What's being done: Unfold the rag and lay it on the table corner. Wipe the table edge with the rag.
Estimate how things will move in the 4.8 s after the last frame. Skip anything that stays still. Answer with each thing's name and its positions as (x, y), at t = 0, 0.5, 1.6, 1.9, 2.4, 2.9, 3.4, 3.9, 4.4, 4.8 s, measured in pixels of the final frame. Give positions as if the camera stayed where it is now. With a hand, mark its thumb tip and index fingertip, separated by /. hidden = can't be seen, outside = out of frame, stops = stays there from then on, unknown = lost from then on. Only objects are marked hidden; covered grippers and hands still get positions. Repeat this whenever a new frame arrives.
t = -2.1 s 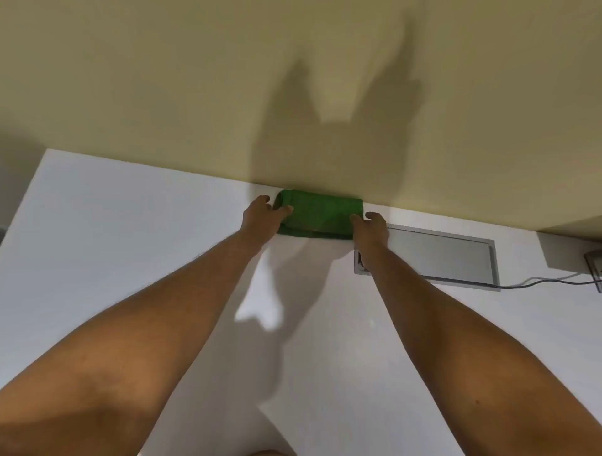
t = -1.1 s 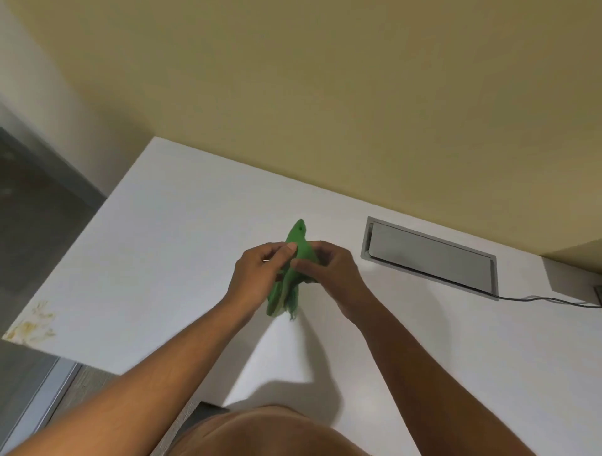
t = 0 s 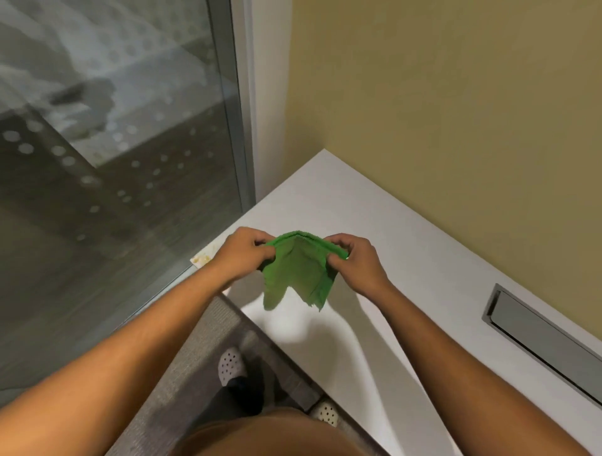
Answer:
green rag: (301, 264) (266, 229) (255, 258) (242, 247) (231, 255) (234, 258) (232, 257) (236, 257) (222, 278) (213, 270)
left hand: (269, 255)/(281, 251) (234, 242)/(243, 240) (268, 312)/(235, 311) (271, 310)/(243, 309) (270, 309)/(243, 308) (271, 310)/(243, 306) (283, 314)/(253, 310) (281, 314)/(246, 314) (281, 314)/(245, 321) (286, 314)/(249, 317)
right hand: (332, 258)/(320, 246) (304, 252)/(295, 245) (225, 284)/(226, 250) (215, 258)/(209, 237) (210, 272)/(199, 252) (223, 275)/(205, 264) (220, 274)/(200, 262) (221, 265)/(207, 255) (236, 300)/(226, 297) (213, 293)/(215, 285)

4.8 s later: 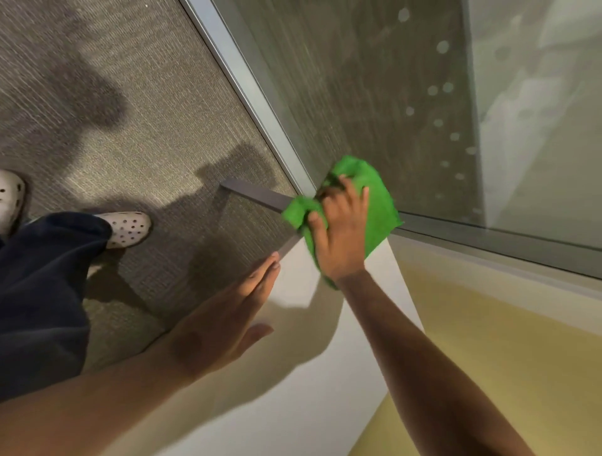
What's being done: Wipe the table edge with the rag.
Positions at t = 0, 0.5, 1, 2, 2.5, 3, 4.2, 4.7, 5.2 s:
green rag: (348, 212) (351, 206) (340, 252) (353, 214) (370, 241) (321, 264) (356, 230) (334, 249) (368, 225)
left hand: (270, 325)/(270, 263) (273, 325)/(271, 263) (275, 322)/(275, 260) (277, 326)/(275, 264) (275, 323)/(268, 262) (265, 321)/(255, 248) (263, 343)/(274, 291) (265, 350)/(276, 289) (259, 350)/(276, 288)
right hand: (313, 208)/(316, 206) (351, 171)/(350, 186) (312, 216)/(352, 199) (349, 167)/(344, 166) (385, 209)/(369, 213) (284, 249)/(323, 216) (331, 204)/(355, 180) (302, 225)/(324, 197) (377, 195)/(365, 217)

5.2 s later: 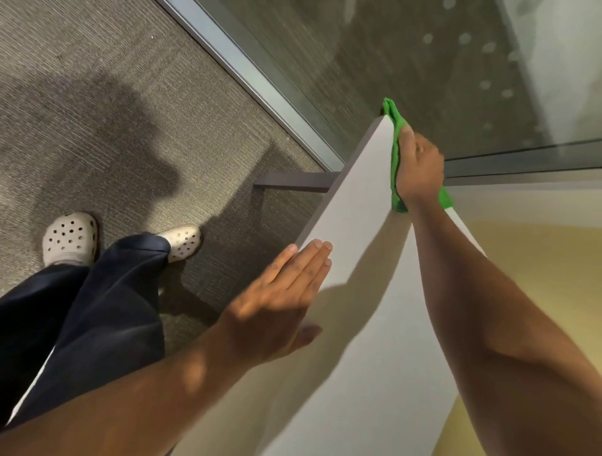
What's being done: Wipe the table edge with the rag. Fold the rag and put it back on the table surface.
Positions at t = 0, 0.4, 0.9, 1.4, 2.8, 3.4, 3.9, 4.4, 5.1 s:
green rag: (406, 167) (397, 195) (378, 145) (379, 229) (379, 222) (435, 243) (438, 245) (407, 236) (376, 245)
left hand: (319, 315)/(321, 249) (313, 311)/(320, 255) (310, 324)/(320, 261) (319, 329)/(321, 263) (316, 195)/(314, 204) (437, 220)/(445, 225) (470, 197)/(474, 204) (409, 176)/(415, 183) (389, 219)/(391, 220)
right hand: (410, 131)/(401, 160) (367, 186)/(381, 155) (350, 151)/(355, 156) (351, 213)/(378, 188) (362, 220)/(369, 188) (374, 270)/(394, 249) (456, 307)/(455, 307) (398, 301)/(404, 289) (383, 283)/(383, 283)

